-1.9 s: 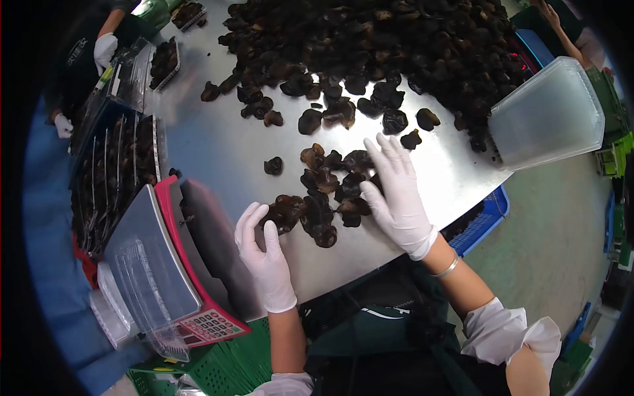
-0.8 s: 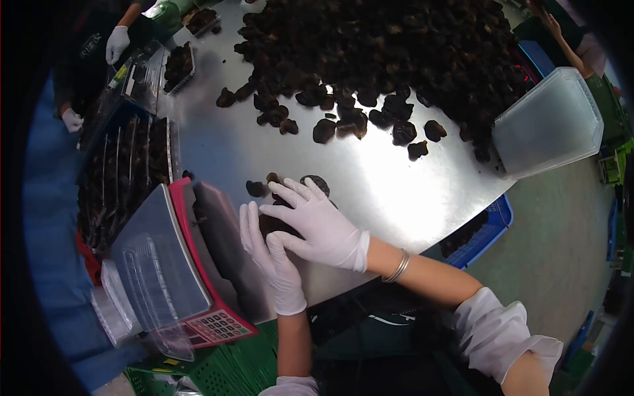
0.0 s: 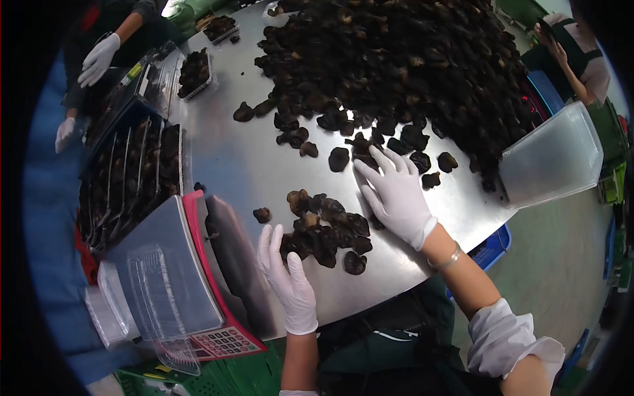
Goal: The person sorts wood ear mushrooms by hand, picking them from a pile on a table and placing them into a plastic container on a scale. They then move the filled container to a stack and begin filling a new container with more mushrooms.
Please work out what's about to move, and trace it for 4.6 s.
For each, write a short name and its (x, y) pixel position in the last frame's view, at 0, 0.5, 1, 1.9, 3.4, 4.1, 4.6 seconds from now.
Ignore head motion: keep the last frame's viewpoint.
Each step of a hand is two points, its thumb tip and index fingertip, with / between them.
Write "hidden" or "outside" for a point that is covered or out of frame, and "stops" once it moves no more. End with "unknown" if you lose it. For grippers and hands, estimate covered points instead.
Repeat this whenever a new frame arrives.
bunch of wood ear mushrooms: (325, 232) (325, 232) (325, 232) (318, 237) (309, 228) stops
dark wood ear mushroom piece: hidden hidden hidden hidden (246, 217) (246, 217) (235, 205)
left hand: (293, 252)/(277, 229) (297, 250)/(281, 228) (298, 249)/(281, 227) (289, 251)/(263, 229) (256, 259)/(242, 239) (248, 260)/(238, 241) (261, 252)/(233, 231)
right hand: (365, 189)/(357, 163) (360, 202)/(343, 186) (313, 166)/(317, 169) (295, 201)/(283, 171) (257, 181)/(262, 181) (252, 190)/(251, 184) (241, 205)/(238, 205)

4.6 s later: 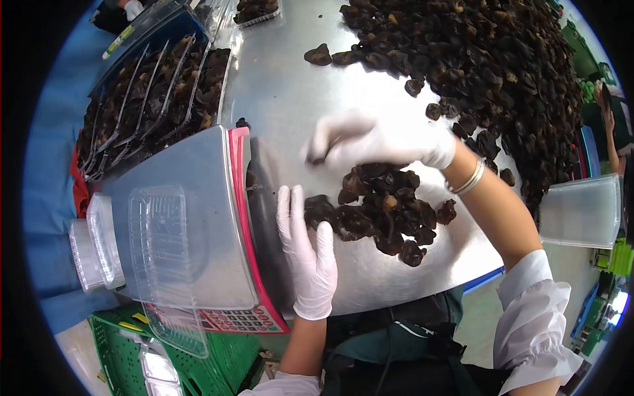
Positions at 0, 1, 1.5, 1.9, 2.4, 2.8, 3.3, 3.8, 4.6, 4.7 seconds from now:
bunch of wood ear mushrooms: (384, 208) (384, 208) (390, 207) (368, 200) (369, 205) (388, 219) (362, 201) (339, 183) (176, 251) (176, 251)
dark wood ear mushroom piece: (317, 159) (563, 264) hidden hidden hidden hidden hidden hidden hidden hidden
left hand: (322, 223)/(290, 190) (329, 227)/(320, 198) (353, 233)/(323, 198) (360, 235)/(325, 194) (342, 222)/(307, 188) (364, 246)/(297, 198) (376, 235)/(321, 167) (352, 231)/(302, 156) (178, 347)/(126, 320) (165, 340)/(122, 324)
right hand: (330, 161)/(320, 160) (563, 269)/(568, 255) (422, 239)/(452, 193) (352, 241)/(362, 183) (383, 214)/(372, 176) (443, 237)/(433, 172) (389, 213)/(349, 157) (355, 218)/(309, 171) (150, 240)/(115, 224) (186, 159)/(171, 141)

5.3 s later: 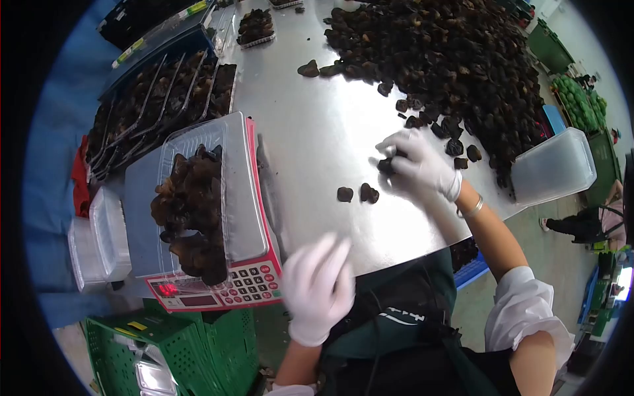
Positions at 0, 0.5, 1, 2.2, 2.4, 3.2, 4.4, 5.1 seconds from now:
few small wood ear mushrooms: (387, 165) (359, 185) hidden hidden hidden hidden hidden hidden
bunch of wood ear mushrooms: hidden hidden hidden hidden hidden (462, 153) (437, 174) (437, 174)
left hand: (339, 269)/(333, 244) (342, 201)/(338, 189) (351, 244)/(347, 236) (398, 182)/(399, 167) (443, 201)/(451, 183) (437, 177)/(446, 162) (370, 181)/(365, 164) (374, 187)/(369, 169)
right hand: (397, 164)/(386, 151) (351, 192)/(351, 184) (167, 253)/(167, 230) (416, 154)/(418, 152) (465, 200)/(464, 194) (500, 197)/(511, 180) (400, 227)/(391, 205) (459, 212)/(460, 204)

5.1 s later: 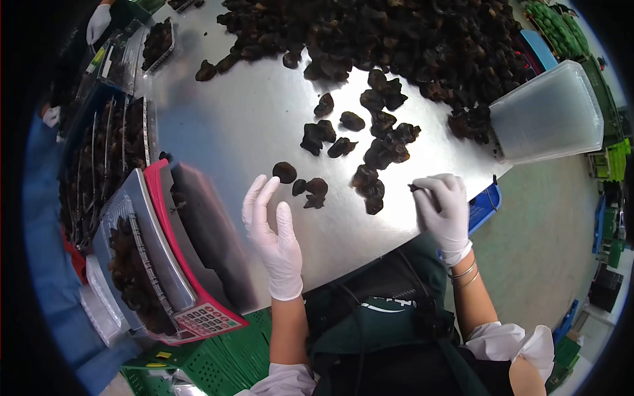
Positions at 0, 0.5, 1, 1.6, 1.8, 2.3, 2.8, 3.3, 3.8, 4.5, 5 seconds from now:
bunch of wood ear mushrooms: (374, 158) (374, 158) (330, 147) (326, 159) (318, 166) (307, 166) (326, 165) (326, 165) (289, 185) (286, 194) (286, 194)
left hand: (284, 202)/(276, 180) (337, 205)/(330, 174) (308, 196)/(283, 168) (278, 198)/(259, 171) (270, 199)/(255, 171) (273, 198)/(256, 172) (294, 193)/(270, 167) (265, 203)/(249, 176) (229, 201)/(218, 177) (229, 202)/(225, 181) (226, 232)/(223, 210)
right hand: (419, 195)/(419, 185) (426, 187)/(431, 177) (331, 206)/(328, 163) (343, 109)/(330, 83) (313, 129)/(307, 93) (342, 180)/(342, 166) (473, 159)/(451, 140) (328, 85)/(330, 54) (296, 116)/(289, 85) (343, 129)/(345, 125) (503, 193)/(504, 181)

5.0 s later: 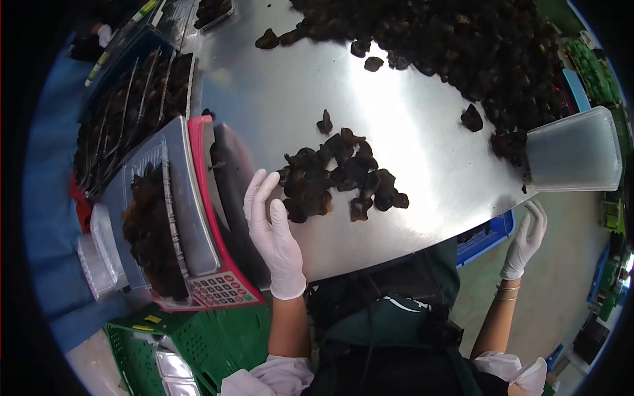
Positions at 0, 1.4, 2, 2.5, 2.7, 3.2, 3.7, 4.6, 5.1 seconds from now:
broad brown wood ear mushroom: hidden (384, 228) (413, 227) (505, 246) (516, 239) hidden hidden hidden hidden
left hand: (274, 198)/(273, 176) (344, 225)/(369, 232) (394, 237)/(387, 218) (470, 301)/(495, 261) (451, 280)/(466, 258) (345, 258)/(346, 245) (303, 170)/(286, 146) (301, 163)/(291, 141) (293, 163)/(282, 145)
right hand: (528, 215)/(530, 204) (387, 249)/(382, 207) (424, 236)/(408, 221) (506, 231)/(505, 227) (497, 240)/(502, 231) (377, 196)/(364, 182) (461, 212)/(450, 192) (474, 128)/(480, 111) (489, 95)/(491, 72)

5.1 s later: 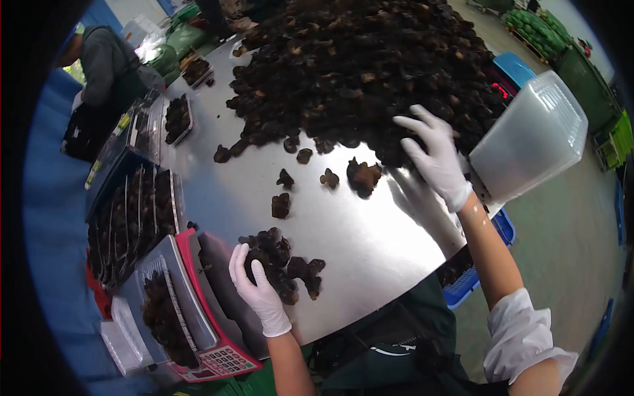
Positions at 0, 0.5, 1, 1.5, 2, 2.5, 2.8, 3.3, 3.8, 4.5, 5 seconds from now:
large wood ear mushroom cluster: (364, 177) (363, 184) (396, 227) hidden hidden hidden hidden hidden hidden hidden hidden
ruffled brown wood ear mushroom: hidden hidden hidden hidden (329, 160) (329, 160) (329, 160) (326, 161) (304, 227) (305, 225) (308, 281)
left hand: (255, 261)/(245, 248) (252, 263)/(242, 249) (251, 264)/(242, 250) (260, 260)/(244, 241) (330, 213)/(324, 185) (254, 248)/(245, 231) (238, 262)/(230, 246) (239, 261)/(233, 247) unknown
right hand: (405, 145)/(400, 121) (384, 175)/(352, 175) (428, 224)/(379, 211) (468, 218)/(465, 192) (387, 210)/(392, 169) (353, 204)/(340, 178) (343, 223)/(322, 198) (325, 172)/(314, 147) (297, 249)/(277, 200) (294, 239)/(282, 234) (306, 282)/(298, 270)

